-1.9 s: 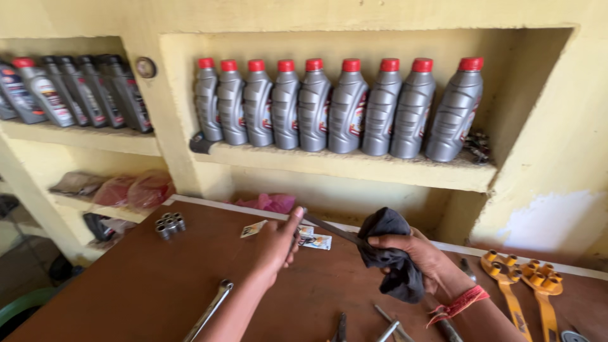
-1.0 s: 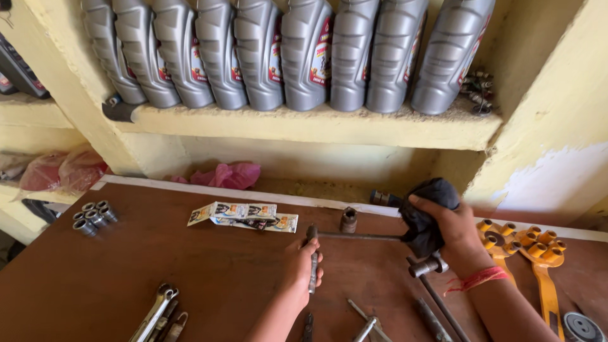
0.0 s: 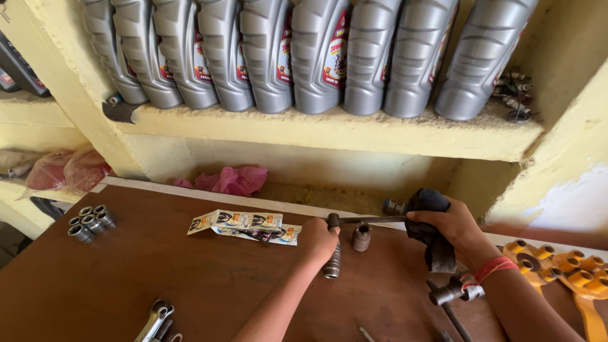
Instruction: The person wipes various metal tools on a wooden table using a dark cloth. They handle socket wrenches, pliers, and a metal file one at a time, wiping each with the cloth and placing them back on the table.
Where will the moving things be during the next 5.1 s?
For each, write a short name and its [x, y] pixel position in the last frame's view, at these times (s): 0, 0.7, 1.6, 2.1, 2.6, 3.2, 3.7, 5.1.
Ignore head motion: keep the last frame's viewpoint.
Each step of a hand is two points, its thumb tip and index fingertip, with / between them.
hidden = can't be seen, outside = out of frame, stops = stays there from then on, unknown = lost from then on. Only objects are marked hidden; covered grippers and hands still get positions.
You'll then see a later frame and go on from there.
dark cloth: [430, 226] [418, 224] [479, 283] outside outside [488, 287] [343, 321] [335, 297]
slim socket wrench with dark sliding bar: [366, 220] [367, 229] [331, 282] stops
short dark tubular socket: [446, 337] [446, 337] [446, 337] [446, 337] outside [358, 231] [305, 204] [305, 215]
left hand: [339, 226]/[330, 235] [338, 233]/[329, 235] [399, 296]/[388, 292] outside/[434, 319] [446, 337]/[434, 321] [363, 247]/[351, 221] [287, 275]/[295, 233] [276, 282]/[270, 251]
right hand: [412, 213]/[414, 208] [409, 238]/[418, 221] [444, 276]/[461, 261] [503, 336]/[517, 321] [474, 321]/[474, 305] [445, 313]/[467, 218] outside/[294, 279] [290, 318]/[311, 243]

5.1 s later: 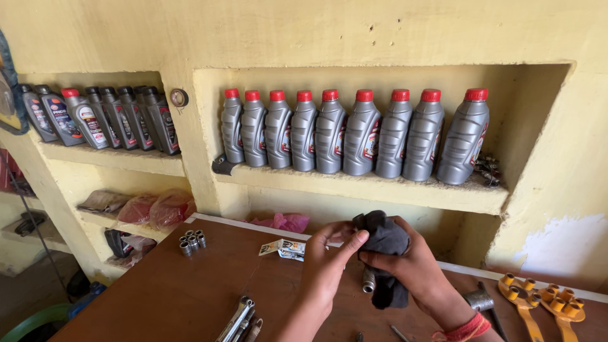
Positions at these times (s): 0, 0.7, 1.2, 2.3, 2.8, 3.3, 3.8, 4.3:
dark cloth: [384, 252] [394, 259] [417, 248] [454, 294] [443, 306] [433, 299] [440, 302] [446, 306]
short dark tubular socket: [360, 225] [359, 230] [383, 250] [377, 267] [380, 278] stops
left hand: [364, 232]/[355, 226] [374, 230]/[378, 226] [392, 266]/[388, 254] [387, 261]/[381, 268] [382, 266]/[372, 265] [384, 280]/[375, 263] [377, 300]/[376, 260] [376, 299]/[377, 263]
right hand: [364, 258]/[370, 229] [386, 234]/[374, 240] [420, 224]/[426, 211] [456, 249]/[442, 267] [447, 268]/[433, 276] [434, 261]/[424, 273] [439, 265]/[428, 276] [441, 268]/[432, 278]

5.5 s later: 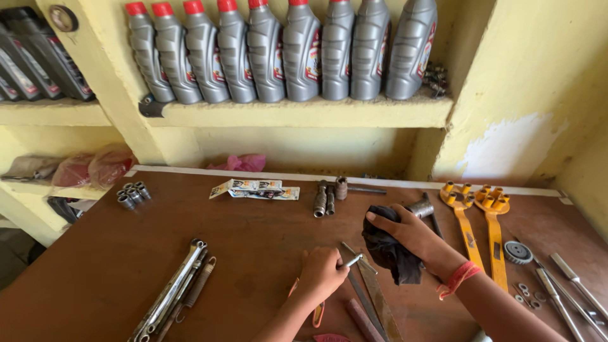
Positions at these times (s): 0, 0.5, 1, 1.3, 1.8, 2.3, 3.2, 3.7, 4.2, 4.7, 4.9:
dark cloth: [389, 245] [361, 226] [349, 213] [346, 208] [350, 196] [350, 178] [336, 180] [318, 193] [303, 184] [316, 202] [330, 203]
small silver T-handle wrench: [352, 261] [338, 220] [327, 202] [321, 191] [323, 180] [314, 164] [303, 161] [323, 162] [287, 176] [289, 168] [297, 168]
left hand: [347, 268]/[338, 270] [326, 231]/[325, 225] [313, 222]/[316, 210] [302, 218]/[306, 197] [308, 199]/[312, 186] [304, 179]/[305, 176] [292, 178]/[304, 179] [312, 179]/[316, 168] [263, 164]/[281, 183] [284, 157]/[282, 178] [295, 154]/[285, 178]
right hand: [371, 216]/[376, 222] [345, 206]/[344, 197] [347, 184]/[339, 196] [326, 208]/[336, 173] [340, 191]/[340, 181] [340, 162]/[344, 141] [347, 147]/[328, 154] [315, 170]/[317, 157] [305, 198]/[303, 159] [295, 199]/[299, 182] [308, 184]/[306, 188]

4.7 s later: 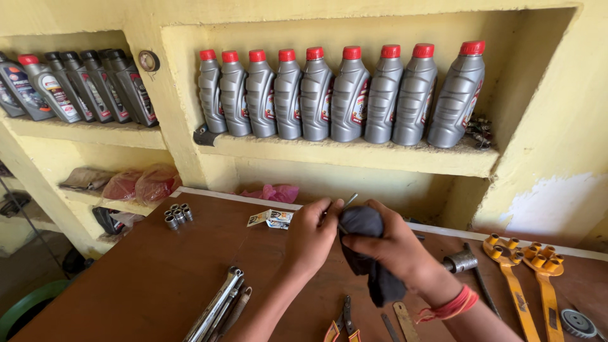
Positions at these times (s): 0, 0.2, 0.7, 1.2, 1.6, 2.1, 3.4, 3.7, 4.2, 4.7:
dark cloth: [369, 247] [381, 248] [389, 225] [450, 253] [464, 248] [469, 241] [456, 255] [467, 254] [510, 270] [528, 295]
small silver T-handle wrench: [342, 209] [349, 210] [363, 215] [382, 254] [396, 260] [394, 265] [396, 255] stops
large socket wrench with long sliding bar: [457, 263] [457, 263] [457, 263] [457, 263] [457, 263] [457, 263] [457, 263] [457, 263] [457, 263] [499, 250]
left hand: [341, 199]/[335, 219] [351, 198]/[338, 219] [360, 202]/[357, 225] [376, 242]/[377, 250] [390, 248]/[389, 257] [379, 254]/[377, 255] [379, 255]/[383, 251] [380, 254]/[383, 250] [461, 290]/[439, 294] [441, 274]/[430, 279]
right hand: [349, 242]/[351, 224] [362, 228]/[356, 230] [384, 239]/[385, 202] [442, 236]/[448, 230] [459, 231]/[463, 227] [464, 225]/[466, 218] [447, 239]/[451, 233] [457, 236]/[460, 229] [493, 254]/[494, 242] [511, 276]/[513, 266]

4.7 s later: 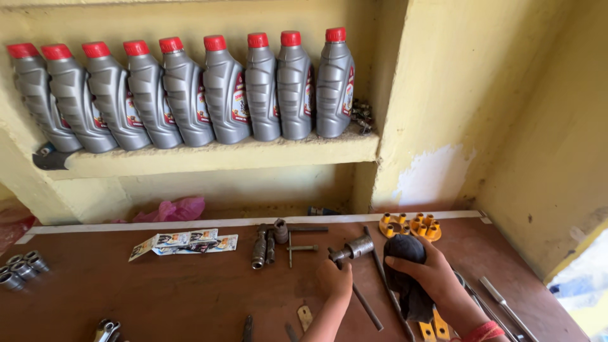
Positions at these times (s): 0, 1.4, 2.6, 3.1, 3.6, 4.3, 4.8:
dark cloth: [407, 273] [260, 232] [246, 266] [231, 245] [210, 242] [232, 217] [197, 270]
large socket wrench with long sliding bar: [347, 253] [198, 228] [215, 280] [166, 253] [145, 258] [162, 274] [151, 269]
left hand: [346, 262]/[338, 269] [190, 225]/[207, 228] [193, 242]/[205, 258] [147, 227]/[165, 241] [139, 231]/[146, 257] [132, 244]/[154, 257] [105, 271]/[168, 234]
right hand: [391, 258]/[396, 246] [237, 264]/[231, 215] [221, 230]/[214, 264] [202, 242]/[219, 220] [193, 245]/[208, 202] [208, 215]/[225, 186] [170, 270]/[199, 232]

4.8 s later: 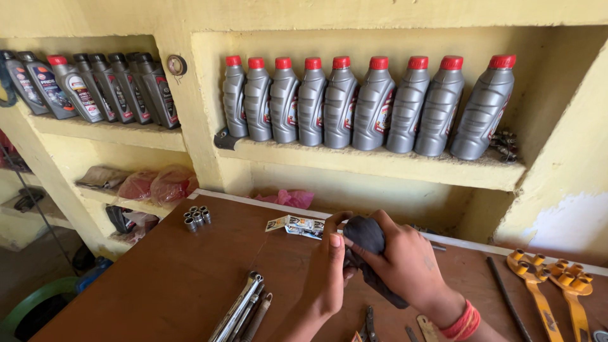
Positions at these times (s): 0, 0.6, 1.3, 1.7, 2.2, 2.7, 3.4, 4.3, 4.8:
dark cloth: [369, 252] [384, 245] [390, 237] [395, 213] [361, 223] [384, 242] [375, 233] [409, 235] [465, 247]
large socket wrench with long sliding bar: [347, 239] [355, 237] [371, 235] [368, 248] [331, 246] [324, 227] [314, 226] [311, 213] [393, 224]
left hand: [330, 231]/[350, 216] [360, 232]/[333, 195] [355, 222]/[339, 201] [357, 253]/[348, 262] [334, 226]/[341, 229] [321, 220]/[327, 231] [313, 207]/[318, 222] [304, 194]/[313, 206] [394, 204]/[395, 221]
right hand: [350, 245]/[369, 221] [375, 234]/[381, 226] [381, 231]/[373, 220] [383, 205]/[381, 194] [353, 242]/[354, 199] [372, 250]/[367, 232] [369, 251]/[369, 217] [405, 253]/[406, 219] [459, 262]/[454, 223]

